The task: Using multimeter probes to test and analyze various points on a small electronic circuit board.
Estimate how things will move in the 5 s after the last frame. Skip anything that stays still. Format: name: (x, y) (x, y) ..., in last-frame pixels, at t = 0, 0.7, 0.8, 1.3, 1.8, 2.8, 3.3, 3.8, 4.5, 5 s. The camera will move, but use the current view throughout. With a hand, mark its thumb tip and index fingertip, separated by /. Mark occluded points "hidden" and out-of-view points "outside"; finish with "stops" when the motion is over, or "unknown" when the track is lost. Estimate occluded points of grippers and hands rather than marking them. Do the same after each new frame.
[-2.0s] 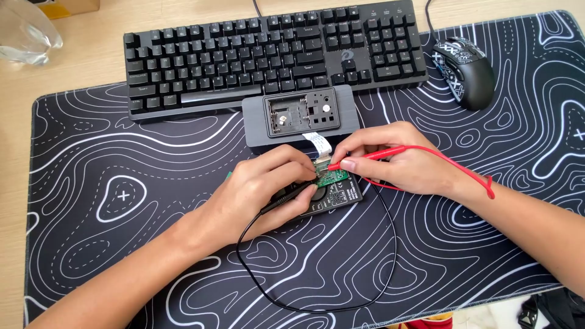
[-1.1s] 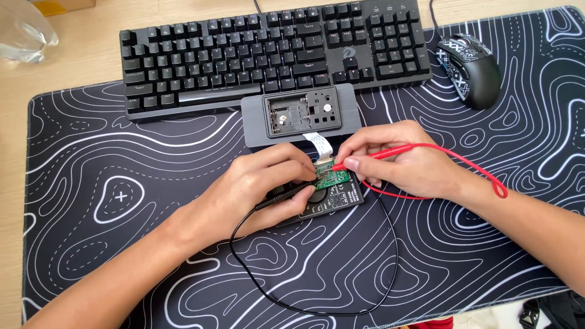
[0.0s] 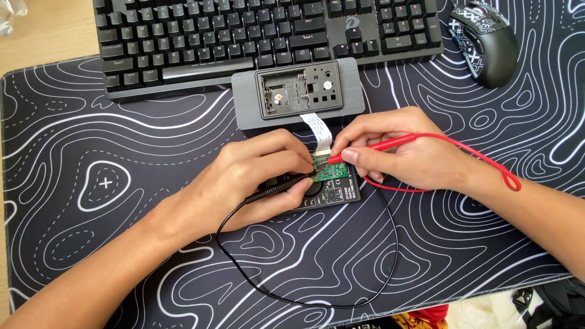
red multimeter probe: (371, 149) (374, 147) (373, 147) (371, 148) (377, 149) (377, 154) (377, 153) (375, 164) (377, 174) (372, 174)
right hand: (345, 153)/(336, 157) (346, 152)/(338, 156) (344, 152)/(336, 155) (344, 153)/(335, 156) (349, 153)/(341, 155) (348, 157)/(339, 157) (346, 157)/(338, 157) (342, 165)/(335, 161) (345, 172)/(338, 164) (342, 174)/(333, 166)

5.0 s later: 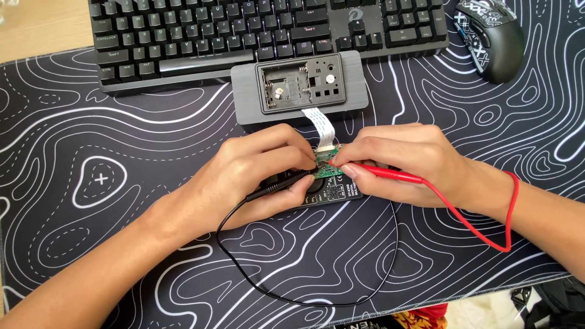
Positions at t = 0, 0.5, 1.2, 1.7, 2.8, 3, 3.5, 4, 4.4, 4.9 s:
red multimeter probe: (377, 171) (376, 167) (380, 160) (375, 161) (382, 156) (382, 153) (377, 150) stops
right hand: (346, 170)/(336, 162) (344, 168)/(335, 160) (349, 163)/(342, 157) (344, 164)/(336, 158) (349, 156)/(344, 158) (349, 156)/(341, 154) (345, 154)/(337, 155) stops

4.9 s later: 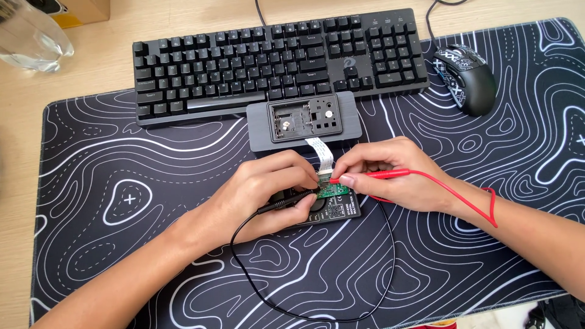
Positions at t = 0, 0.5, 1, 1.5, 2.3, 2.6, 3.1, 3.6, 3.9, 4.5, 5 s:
right hand: (342, 179)/(334, 181) (344, 179)/(334, 181) (342, 181)/(332, 182) (343, 178)/(334, 181) (344, 175)/(334, 178) stops

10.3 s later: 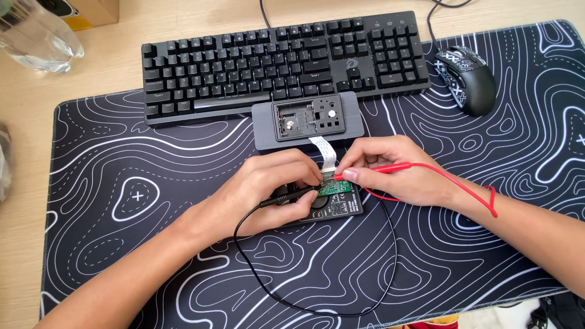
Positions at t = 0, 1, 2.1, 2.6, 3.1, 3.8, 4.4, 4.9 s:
red multimeter probe: (373, 171) (374, 170) outside hidden hidden (376, 158) (380, 161) (380, 189)
right hand: (344, 170)/(336, 171) (344, 169)/(339, 175) outside unknown

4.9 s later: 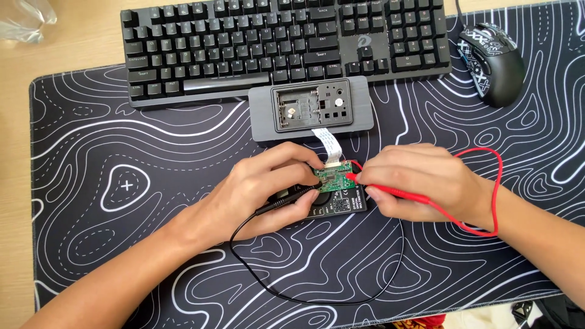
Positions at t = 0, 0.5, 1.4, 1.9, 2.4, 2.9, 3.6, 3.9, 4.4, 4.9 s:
red multimeter probe: (388, 189) (394, 188) (382, 186) (375, 188) (385, 185) (382, 184) (386, 180) (383, 180) (376, 181) (376, 180)
right hand: (368, 189)/(363, 177) (372, 184)/(369, 179) (363, 184)/(358, 175) (355, 188)/(350, 177) (362, 185)/(358, 176) (360, 182)/(354, 173) (364, 180)/(356, 172) (361, 186)/(352, 173) (357, 188)/(345, 172) (358, 187)/(345, 172)

